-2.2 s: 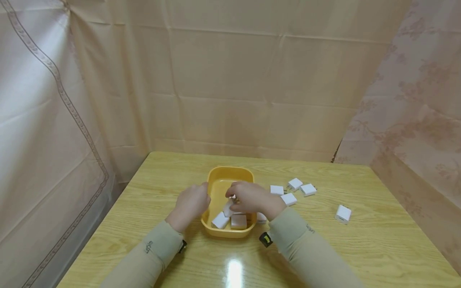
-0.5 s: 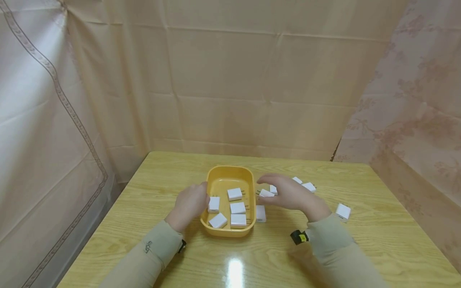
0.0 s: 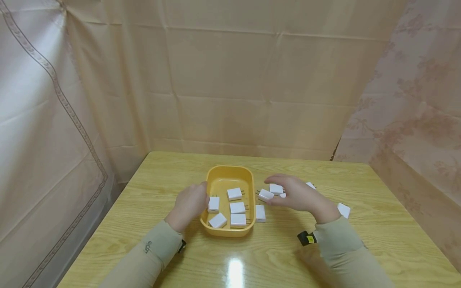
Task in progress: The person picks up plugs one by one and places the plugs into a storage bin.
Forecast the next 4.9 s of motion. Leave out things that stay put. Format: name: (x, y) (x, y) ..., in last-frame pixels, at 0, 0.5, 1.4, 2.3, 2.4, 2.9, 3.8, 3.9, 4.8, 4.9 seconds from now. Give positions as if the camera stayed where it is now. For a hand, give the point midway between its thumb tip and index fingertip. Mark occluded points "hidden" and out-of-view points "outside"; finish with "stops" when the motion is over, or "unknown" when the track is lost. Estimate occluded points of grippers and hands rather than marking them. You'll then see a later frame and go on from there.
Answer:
right hand: (267, 191) (267, 194) (264, 204) (261, 210) stops

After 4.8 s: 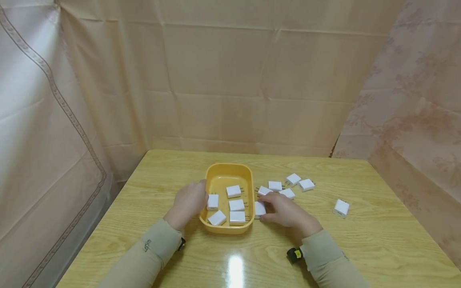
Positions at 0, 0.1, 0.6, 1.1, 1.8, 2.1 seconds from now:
white plug: (260, 209) (261, 208) (264, 203) (270, 193) (271, 188) (269, 186)
right hand: (259, 209) (259, 209) (264, 204) (270, 193) (272, 189) (269, 187)

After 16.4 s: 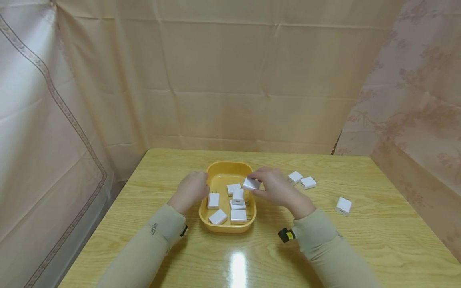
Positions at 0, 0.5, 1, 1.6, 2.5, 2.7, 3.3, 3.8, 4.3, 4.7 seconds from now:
white plug: (251, 184) (245, 190) (239, 197) (238, 204) (238, 208) stops
right hand: (249, 185) (243, 191) (238, 198) (237, 204) (236, 207) (236, 206) (242, 198) (254, 187) (268, 178) (278, 175)

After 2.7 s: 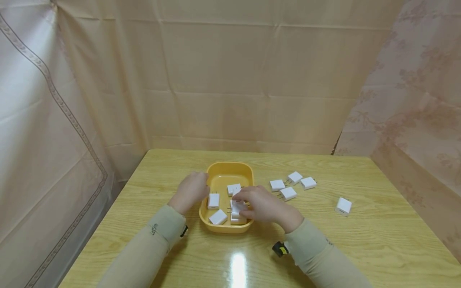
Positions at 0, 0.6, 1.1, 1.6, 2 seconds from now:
right hand: (237, 206) (243, 199) (255, 187) (268, 179) (278, 176)

